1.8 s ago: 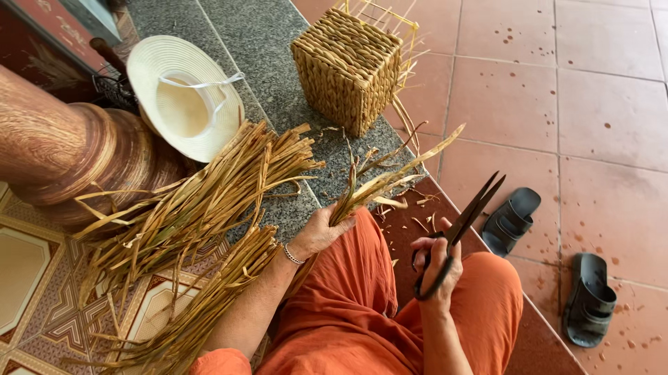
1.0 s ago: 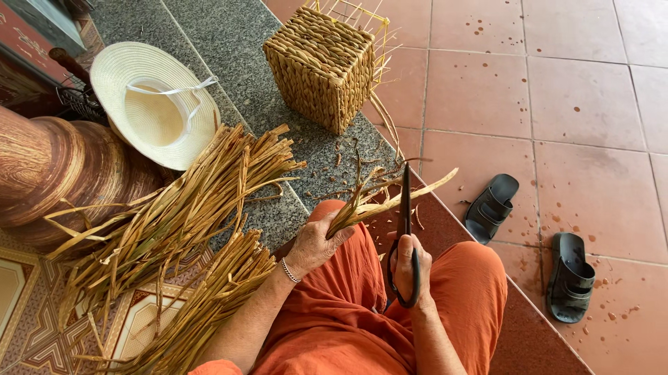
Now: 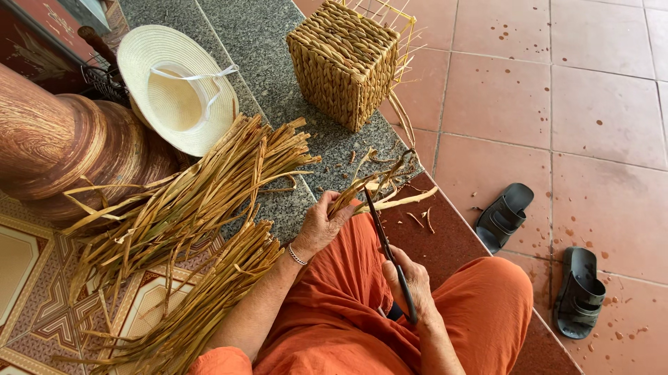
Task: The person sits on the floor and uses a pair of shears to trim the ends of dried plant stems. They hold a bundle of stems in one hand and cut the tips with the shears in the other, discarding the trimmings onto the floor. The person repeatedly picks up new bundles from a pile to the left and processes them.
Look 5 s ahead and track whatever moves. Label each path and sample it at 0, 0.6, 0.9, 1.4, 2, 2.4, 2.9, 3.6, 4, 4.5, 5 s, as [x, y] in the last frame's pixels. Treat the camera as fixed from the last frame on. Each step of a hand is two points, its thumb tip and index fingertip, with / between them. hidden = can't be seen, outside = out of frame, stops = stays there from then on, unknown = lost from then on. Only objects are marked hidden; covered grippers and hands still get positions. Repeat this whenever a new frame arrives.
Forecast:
black shears: [390, 256] [389, 257] [387, 256] [389, 258] [397, 249] [401, 248] [406, 250] [404, 246] [406, 247] [400, 249] [407, 245]
small bundle of dried stems: [339, 206] [340, 208] [340, 210] [344, 215] [344, 212] [351, 218] [344, 212] [351, 220] [351, 222] [343, 213] [344, 220]
left hand: [352, 208]/[344, 203] [341, 200]/[347, 211] [343, 203]/[346, 212] [350, 208]/[356, 203] [348, 205]/[353, 202] [356, 216]/[358, 208] [342, 202]/[350, 203] [365, 231]/[360, 218] [364, 232]/[358, 220] [350, 221]/[355, 207] [356, 241]/[357, 213]
right hand: [384, 261]/[386, 246] [377, 263]/[386, 244] [375, 263]/[391, 244] [374, 261]/[391, 242] [399, 254]/[388, 243] [401, 252]/[393, 244] [398, 251]/[404, 238] [394, 249]/[408, 234] [399, 247]/[403, 242] [412, 247]/[388, 243] [411, 245]/[394, 247]

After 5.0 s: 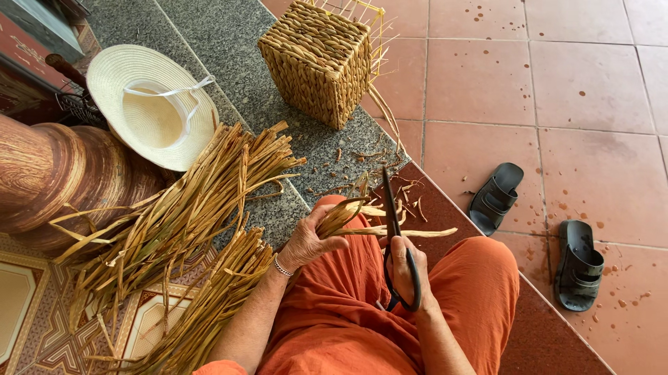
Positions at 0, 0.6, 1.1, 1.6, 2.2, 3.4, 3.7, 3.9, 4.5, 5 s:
black shears: [395, 239] [387, 246] [366, 253] [368, 258] [376, 247] [409, 233] [414, 234] [415, 236] [386, 243] [393, 239]
small bundle of dried stems: [330, 221] [303, 196] [301, 200] [298, 198] [296, 198] [329, 219] [335, 221] [330, 218] [275, 178] [236, 178]
left hand: [343, 240]/[342, 212] [310, 195]/[323, 203] [304, 198]/[320, 211] [299, 193]/[316, 207] [293, 195]/[308, 207] [336, 219]/[345, 235] [344, 222]/[351, 238] [338, 217]/[348, 232] [274, 171]/[295, 184] [256, 168]/[266, 176]
right hand: [397, 238]/[383, 242] [385, 251]/[376, 245] [366, 255]/[360, 251] [365, 261]/[363, 260] [382, 249]/[365, 243] [416, 243]/[398, 224] [420, 243]/[400, 231] [423, 245]/[400, 234] [395, 243]/[371, 242] [402, 238]/[378, 239]

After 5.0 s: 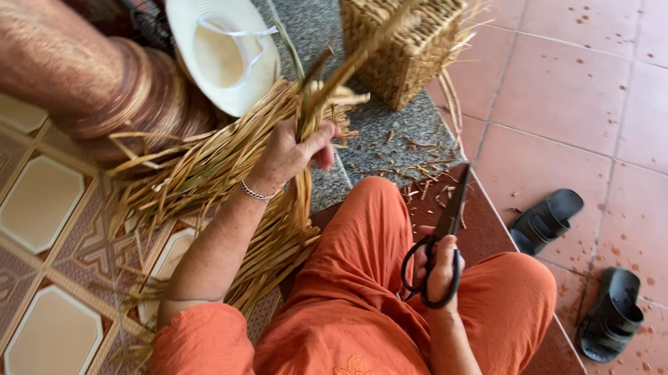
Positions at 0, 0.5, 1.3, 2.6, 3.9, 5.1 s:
black shears: [441, 235] [450, 226] [446, 222] [477, 226] [461, 228] [463, 231]
small bundle of dried stems: [306, 130] [184, 247] hidden hidden hidden hidden
bundle of long dried stems: hidden hidden hidden [389, 219] [354, 246] [346, 236]
left hand: [329, 125]/[335, 135] [143, 236]/[155, 234] [226, 259]/[219, 266] [402, 224]/[404, 218] [282, 141]/[272, 137] [380, 245]/[396, 224]
right hand: [454, 237]/[423, 230] [465, 227]/[433, 222] [461, 222]/[432, 221] [456, 223]/[465, 212] [429, 231]/[442, 218] [432, 226]/[440, 216]

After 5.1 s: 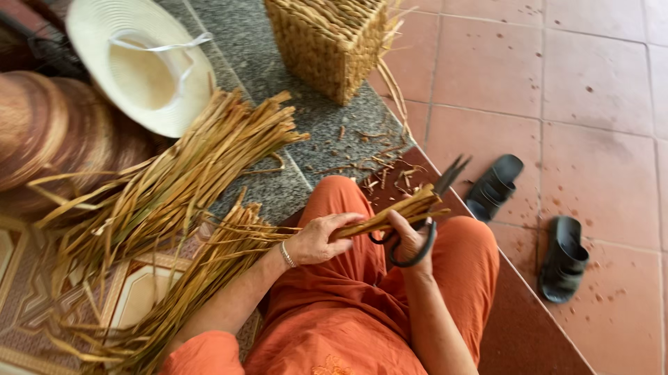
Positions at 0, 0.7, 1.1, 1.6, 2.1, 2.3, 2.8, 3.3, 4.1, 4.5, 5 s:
black shears: [423, 211] [427, 211] [418, 203] [424, 205] [427, 209] [401, 214] [403, 218] [393, 223] [401, 220] [401, 218] [393, 219]
bundle of long dried stems: [313, 237] [316, 243] [313, 234] [321, 236] [236, 73] [186, 89] [220, 130] [231, 130] [254, 142] [258, 131] [275, 145]
left hand: [348, 239]/[360, 216] [228, 157]/[225, 156] [313, 194]/[313, 193] [362, 239]/[364, 213] [274, 71]/[268, 61] [176, 65]/[204, 63] [157, 116]/[185, 112] [161, 121]/[184, 117] [185, 133]/[209, 130] [193, 122]/[215, 117] [213, 129]/[235, 128]
right hand: [394, 212]/[400, 200] [398, 216]/[407, 199] [389, 210]/[397, 194] [392, 212]/[391, 206] [417, 206]/[412, 195] [392, 219]/[385, 205] [415, 223]/[385, 210] [410, 223]/[376, 220] [410, 222]/[384, 222] [397, 216]/[387, 213] [415, 214]/[373, 216]

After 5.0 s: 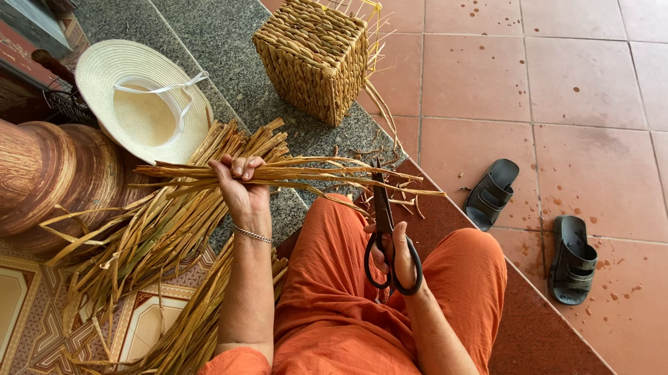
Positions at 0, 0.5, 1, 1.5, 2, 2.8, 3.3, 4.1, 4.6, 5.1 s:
black shears: [385, 230] [400, 232] [371, 238] [377, 239] [392, 232] [396, 225] [395, 225] [388, 224] stops
bundle of long dried stems: [266, 172] [249, 140] [248, 138] [247, 141] [97, 176] [203, 333] hidden hidden hidden hidden
large pile of dried stems: [172, 219] [172, 219] [172, 219] [172, 219] [172, 219] [172, 219] [172, 219] [170, 203] [172, 206] [192, 215]
left hand: [207, 164]/[227, 160] [182, 141]/[203, 135] [184, 137]/[206, 130] [188, 143]/[208, 135] [88, 147]/[120, 150] [233, 308]/[215, 292] [248, 260]/[245, 257] [203, 197]/[166, 182] [199, 204]/[187, 207] [258, 235]/[232, 213]
right hand: [405, 223]/[367, 230] [413, 233]/[381, 229] [387, 232]/[355, 237] [389, 234]/[359, 241] [376, 230]/[376, 225] [379, 234]/[385, 223] [379, 233]/[385, 223] [373, 231]/[379, 220] stops

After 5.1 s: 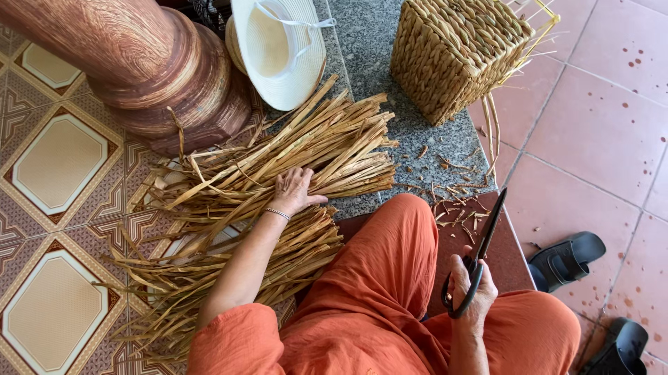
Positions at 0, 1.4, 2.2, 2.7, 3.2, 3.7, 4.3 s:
black shears: [475, 260] [482, 263] [485, 259] [497, 267] [477, 271] stops
thick bundle of dried stems: hidden [304, 126] [375, 171] [425, 204] [434, 209] [438, 212] [437, 216]
left hand: [326, 202]/[310, 170] [327, 128]/[315, 124] unknown
right hand: [456, 259]/[464, 250] [462, 262]/[466, 255] [483, 259]/[471, 251] [501, 276]/[484, 255] [475, 272]/[469, 257] [482, 273]/[471, 258] [483, 270]/[468, 260]

